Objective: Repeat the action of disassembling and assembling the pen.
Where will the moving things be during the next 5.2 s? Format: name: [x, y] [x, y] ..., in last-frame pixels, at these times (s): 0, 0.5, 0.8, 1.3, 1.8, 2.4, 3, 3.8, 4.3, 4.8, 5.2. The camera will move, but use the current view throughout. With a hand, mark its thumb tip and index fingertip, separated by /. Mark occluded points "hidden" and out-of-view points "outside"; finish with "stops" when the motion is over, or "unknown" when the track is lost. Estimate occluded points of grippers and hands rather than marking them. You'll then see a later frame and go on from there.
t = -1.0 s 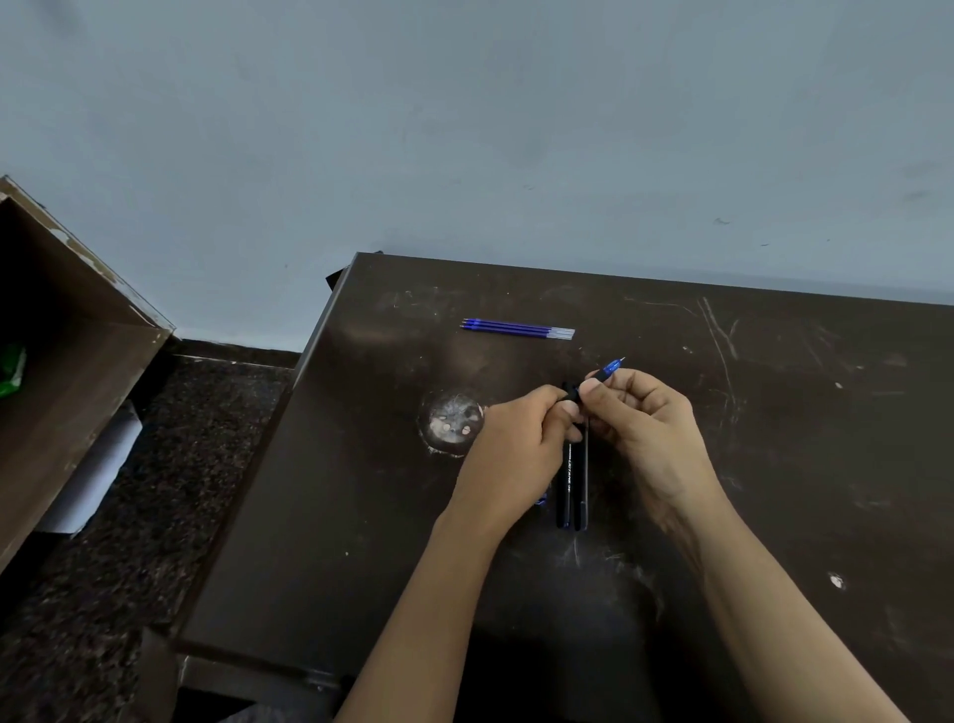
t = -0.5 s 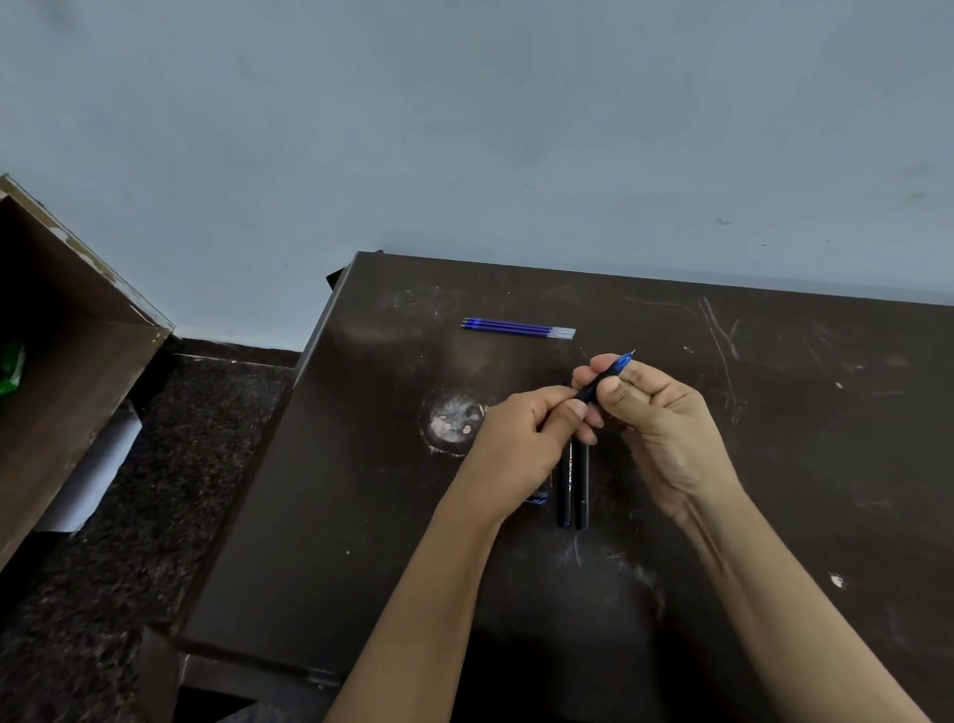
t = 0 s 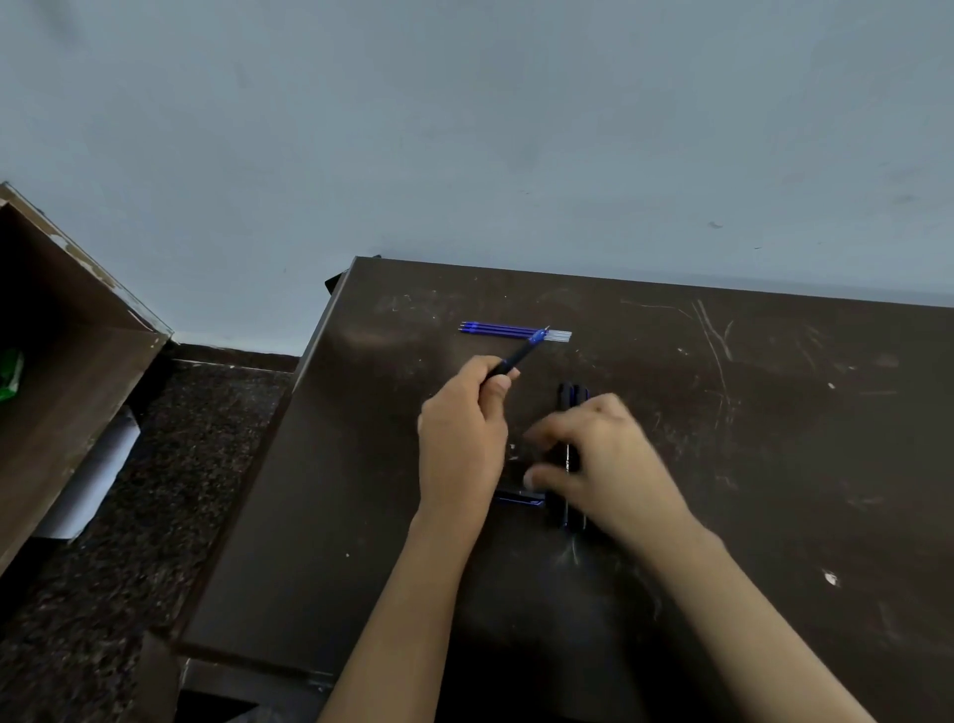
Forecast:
black pen with blue tip: [496, 371] [501, 384] [516, 391] [548, 423] [564, 426] [553, 398] [545, 440] [519, 436] [461, 435] stops
black pen cap: [520, 498] [591, 402] [626, 383] [608, 406] [617, 407] [591, 374] [558, 404] [527, 400] [462, 399] stops
black capped pen with white lettering: [563, 455] [563, 455] [563, 455] [563, 455] [563, 455] [563, 455] [563, 455] [530, 451] [473, 446] stops
black capped pen: [578, 455] [578, 455] [578, 455] [578, 455] [578, 455] [578, 455] [583, 455] [544, 452] [486, 447] stops
left hand: [499, 373]/[511, 366] [502, 385]/[511, 366] [514, 388]/[524, 371] [574, 418]/[582, 432] [580, 418]/[588, 421] [554, 392]/[554, 384] [546, 415]/[532, 414] [517, 418]/[511, 397] [454, 420]/[449, 397] [454, 418]/[445, 395] [459, 400]/[444, 373]
right hand: [524, 469]/[523, 428] [583, 413]/[579, 395] [623, 391]/[612, 369] [594, 406]/[574, 408] [602, 411]/[597, 404] [608, 384]/[613, 345] [576, 438]/[587, 392] [537, 441]/[551, 389] [480, 436]/[492, 385] [477, 439]/[494, 386] [531, 404]/[539, 364]

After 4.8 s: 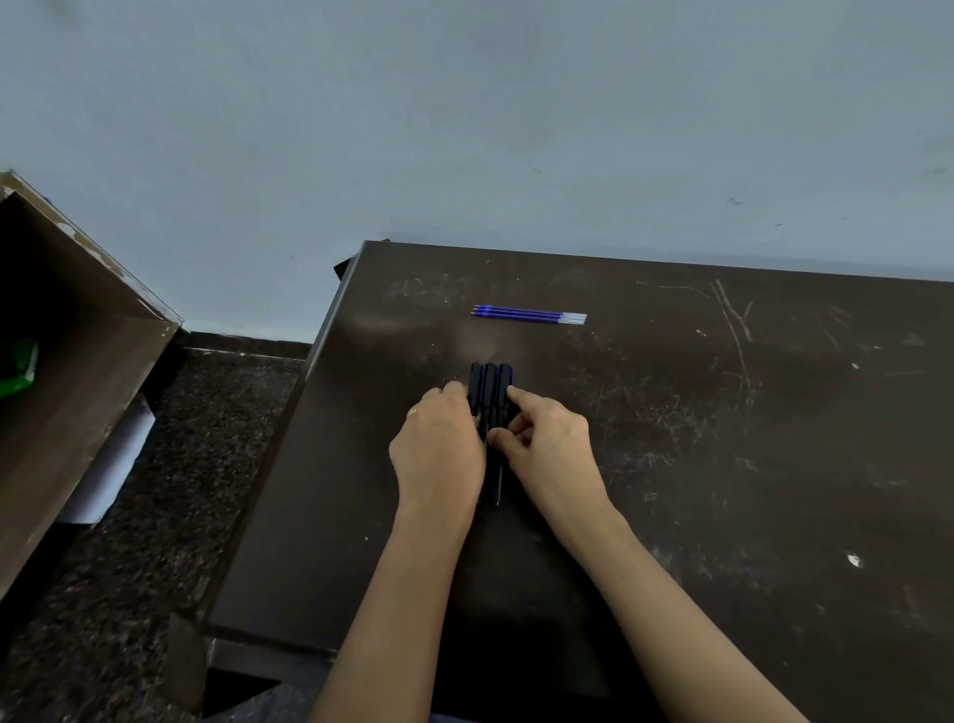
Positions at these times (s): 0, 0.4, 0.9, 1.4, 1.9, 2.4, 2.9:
black capped pen with white lettering: [487, 431] [487, 424] [485, 411] stops
bunch of blue pen refills: [529, 315] [529, 315] [527, 314] [545, 325] [681, 404] [704, 441] [701, 436]
left hand: [470, 403]/[460, 379] [475, 385]/[459, 357] [486, 385]/[472, 359] [483, 384]/[473, 364] [497, 390]/[485, 368] [492, 390]/[479, 368] [489, 388]/[477, 367]
right hand: [493, 423]/[509, 370] [547, 387]/[555, 347] [531, 317]/[523, 295] [561, 320]/[549, 318] [698, 407]/[691, 401] [720, 448]/[713, 453] [715, 441]/[709, 443]

